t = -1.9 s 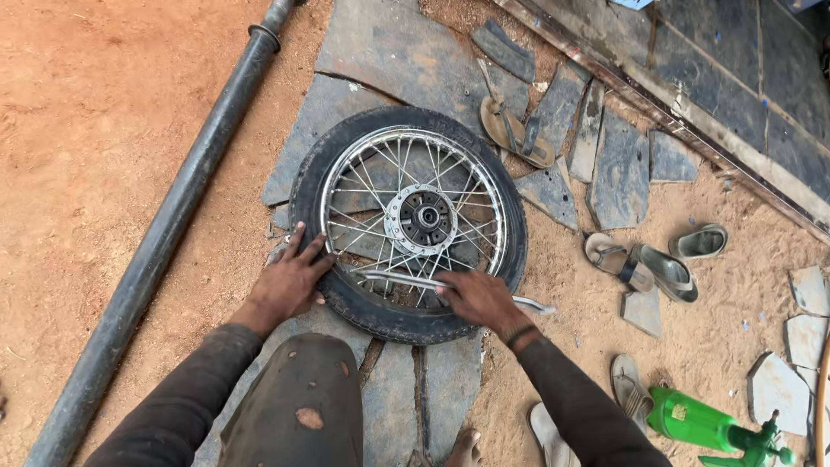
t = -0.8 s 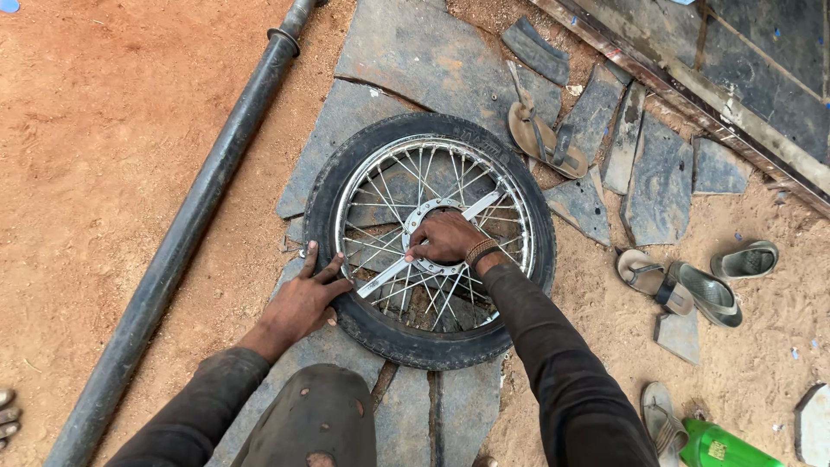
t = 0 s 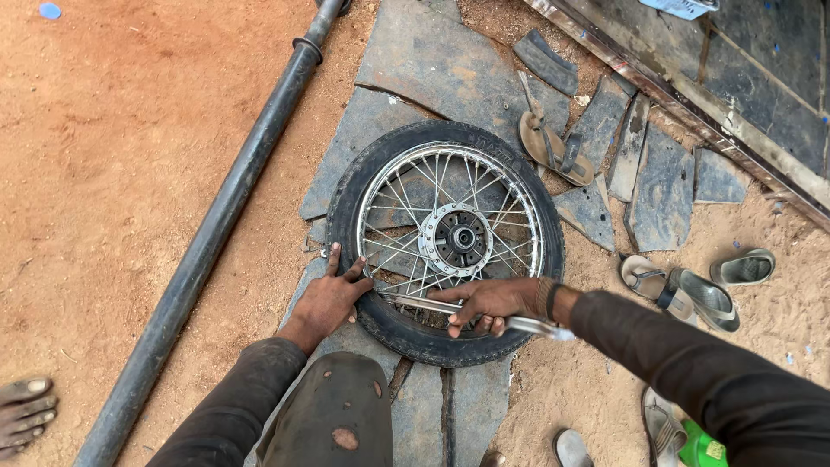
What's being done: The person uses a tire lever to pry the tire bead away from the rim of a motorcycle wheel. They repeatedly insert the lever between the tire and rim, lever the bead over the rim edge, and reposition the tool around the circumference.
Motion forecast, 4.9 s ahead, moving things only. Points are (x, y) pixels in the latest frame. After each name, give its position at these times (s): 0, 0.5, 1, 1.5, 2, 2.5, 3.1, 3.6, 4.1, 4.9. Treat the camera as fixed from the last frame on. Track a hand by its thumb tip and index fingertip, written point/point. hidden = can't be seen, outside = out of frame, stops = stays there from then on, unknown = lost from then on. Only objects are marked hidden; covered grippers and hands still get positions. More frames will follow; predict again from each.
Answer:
metal tire lever: (473, 314) (411, 386) (416, 409) (499, 364) (472, 284) (459, 252) (467, 256) (466, 289) (479, 303) (459, 356)
left hand: (348, 310)/(370, 285) (352, 312)/(370, 289) (352, 322)/(370, 292) (343, 264)/(369, 245) (353, 307)/(362, 241) (355, 312)/(359, 244) (359, 313)/(362, 245) (360, 311)/(362, 244) (364, 312)/(367, 243) (371, 315)/(378, 254)
right hand: (457, 322)/(431, 297) (397, 392)/(400, 340) (410, 427)/(414, 394) (496, 364)/(494, 352) (463, 282)/(466, 280) (441, 260)/(449, 255) (440, 269)/(445, 264) (460, 299)/(440, 287) (460, 313)/(441, 293) (451, 359)/(447, 327)

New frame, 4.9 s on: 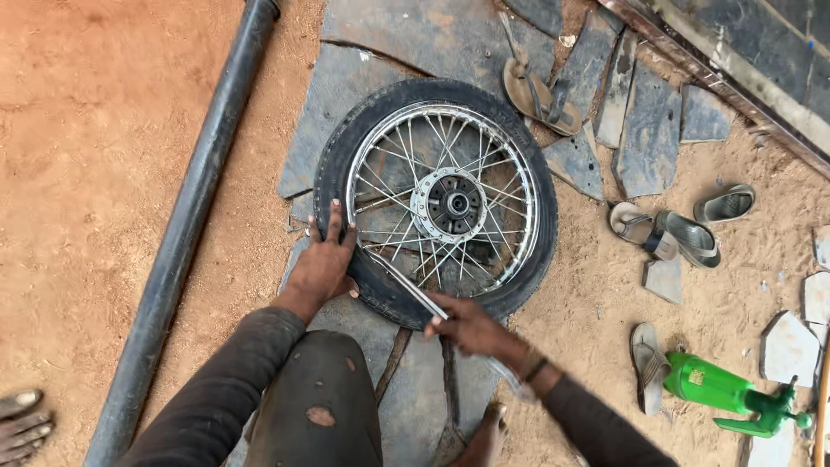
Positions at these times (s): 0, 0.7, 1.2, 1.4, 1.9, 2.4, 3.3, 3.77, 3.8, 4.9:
metal tire lever: (445, 319) (554, 243) (523, 218) (511, 189) (504, 192) (494, 212) (560, 286) (556, 347) (553, 351) (577, 305)
left hand: (351, 289)/(351, 224) (350, 284)/(357, 218) (332, 272)/(351, 209) (329, 252)/(350, 192) (325, 253)/(349, 195) (327, 246)/(348, 191) (319, 251)/(343, 192) (327, 238)/(347, 195) (327, 239)/(347, 195) (333, 245)/(344, 196)
right hand: (437, 324)/(430, 292) (526, 253)/(534, 252) (509, 242)/(517, 231) (506, 220)/(502, 210) (507, 222)/(492, 210) (500, 248)/(500, 247) (566, 297)/(533, 285) (560, 358)/(541, 327) (559, 364)/(541, 330) (584, 317)/(578, 300)

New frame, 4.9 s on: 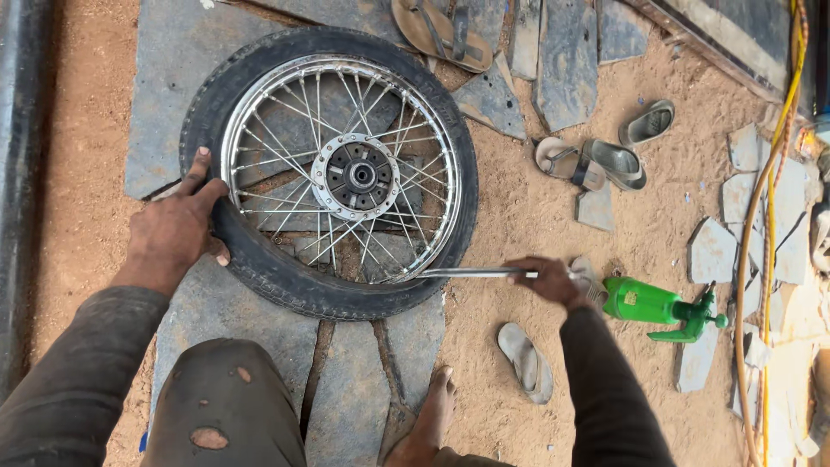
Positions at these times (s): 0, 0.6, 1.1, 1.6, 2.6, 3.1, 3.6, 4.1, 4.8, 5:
metal tire lever: (503, 272) (493, 209) (479, 224) (419, 207) (397, 191) (399, 201) (396, 205) (398, 201) (407, 206) (427, 228)
spoked motorcycle wheel with tire: (342, 175) (345, 175) (339, 180) (335, 185) (338, 187) (331, 185) (334, 187) (333, 186) (339, 184) (335, 191)
left hand: (218, 251)/(223, 191) (215, 261)/(224, 190) (200, 227)/(227, 181) (199, 253)/(227, 184) (193, 244)/(223, 191) (194, 251)/(222, 190) (195, 257)/(223, 189) (198, 263)/(224, 188) (201, 244)/(227, 187) (202, 239)/(233, 186)
right hand: (510, 284)/(504, 267) (504, 223)/(497, 206) (470, 232)/(480, 228) (414, 215)/(444, 187) (395, 216)/(409, 190) (398, 215)/(420, 188) (391, 220)/(409, 195) (389, 232)/(412, 201) (395, 232)/(418, 205) (400, 254)/(434, 250)

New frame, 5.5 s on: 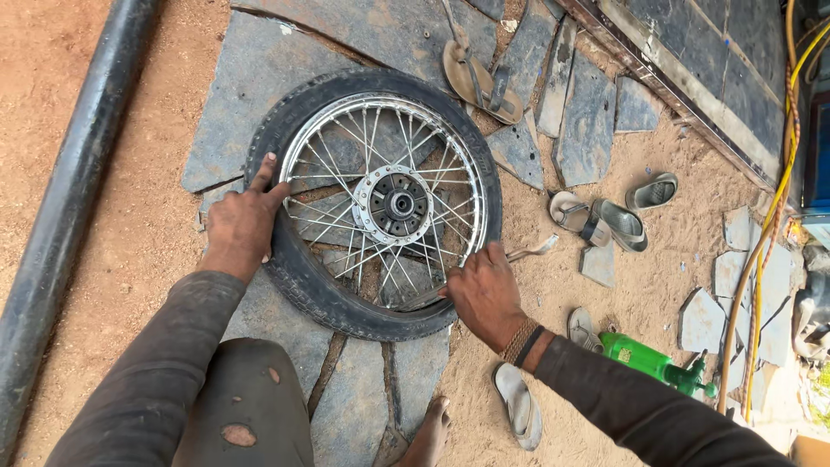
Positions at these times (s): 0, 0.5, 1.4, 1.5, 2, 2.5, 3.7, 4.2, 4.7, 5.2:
metal tire lever: (480, 274) (460, 246) (498, 290) (497, 287) (469, 329) (489, 324) (496, 320) stops
spoked motorcycle wheel with tire: (383, 205) (387, 211) (391, 191) (391, 191) (398, 197) (386, 202) (304, 250) (311, 245) (314, 268) (298, 257)
left hand: (256, 246)/(290, 189) (253, 238)/(290, 184) (303, 296)/(302, 230) (308, 295)/(304, 234) (304, 182)/(277, 134) (297, 183)/(250, 187) (173, 265)/(92, 267) (176, 258)/(117, 261) (182, 293)/(112, 303) (168, 294)/(94, 303)
right hand: (440, 294)/(467, 287) (446, 261)/(457, 245) (478, 273)/(480, 282) (471, 267)/(475, 283) (444, 315)/(433, 326) (462, 295)/(454, 304) (438, 167)/(431, 177) (447, 180)/(444, 180) (442, 245)/(447, 245) (411, 279)/(426, 282)

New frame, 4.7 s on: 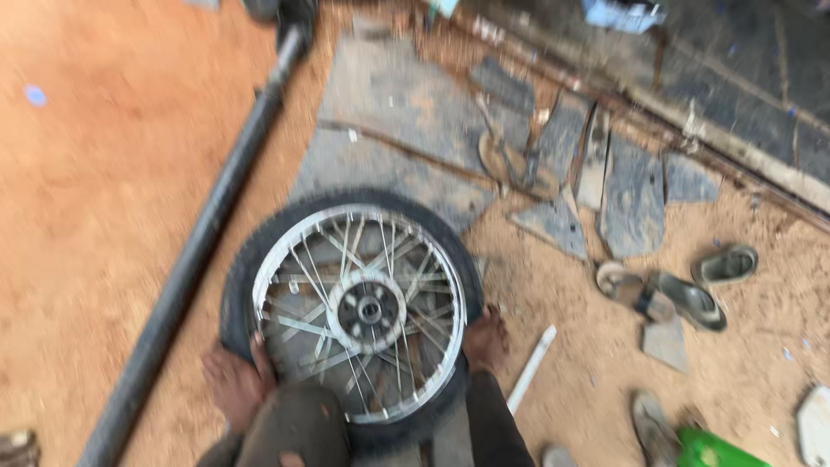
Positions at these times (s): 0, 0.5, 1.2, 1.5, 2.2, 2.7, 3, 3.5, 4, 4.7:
metal tire lever: (517, 393) (517, 393) (517, 393) (517, 393) (517, 393) (517, 393) (517, 393) (517, 393) (488, 406) (492, 340)
spoked motorcycle wheel with tire: (359, 318) (348, 307) (352, 307) (352, 311) (354, 320) (356, 327) (355, 325) (354, 311) (362, 295) (364, 277)
left hand: (255, 325)/(209, 327) (245, 323)/(198, 325) (248, 326)/(205, 334) (253, 332)/(207, 335) (256, 347)/(200, 343) (252, 353)/(192, 347) (259, 354)/(202, 353) (268, 365)/(219, 360) (284, 363)/(238, 342) (242, 352)/(273, 303)
right hand: (481, 308)/(489, 310) (452, 340)/(469, 346) (378, 188)/(398, 184) (376, 197)/(396, 191) (307, 211)/(325, 190) (295, 221)/(317, 211) (281, 235)/(299, 218) (500, 372)/(507, 368) (487, 399)/(488, 397) (513, 366)/(503, 363)

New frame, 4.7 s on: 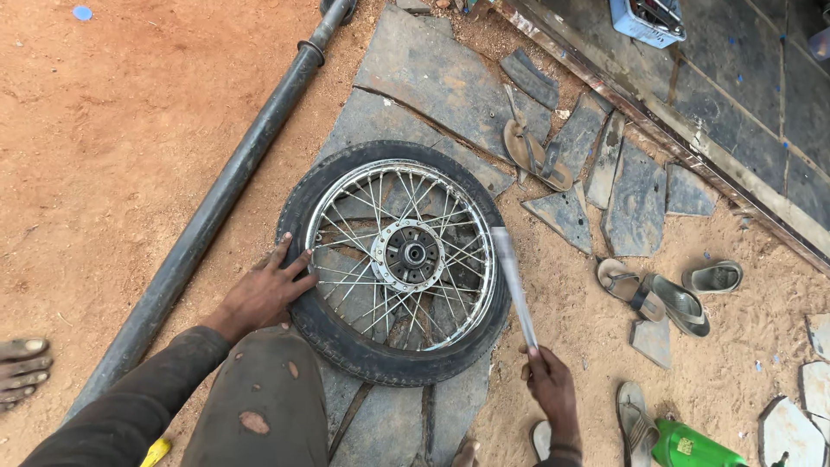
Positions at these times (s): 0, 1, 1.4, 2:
metal tire lever: (525, 320) (413, 267) (404, 255) (408, 255)
left hand: (282, 319)/(314, 275) (293, 305)/(320, 272) (289, 309)/(318, 279) (296, 322)/(319, 289)
right hand: (533, 353)/(522, 351) (424, 262)/(443, 264) (413, 249)/(430, 247) (405, 252)/(428, 252)

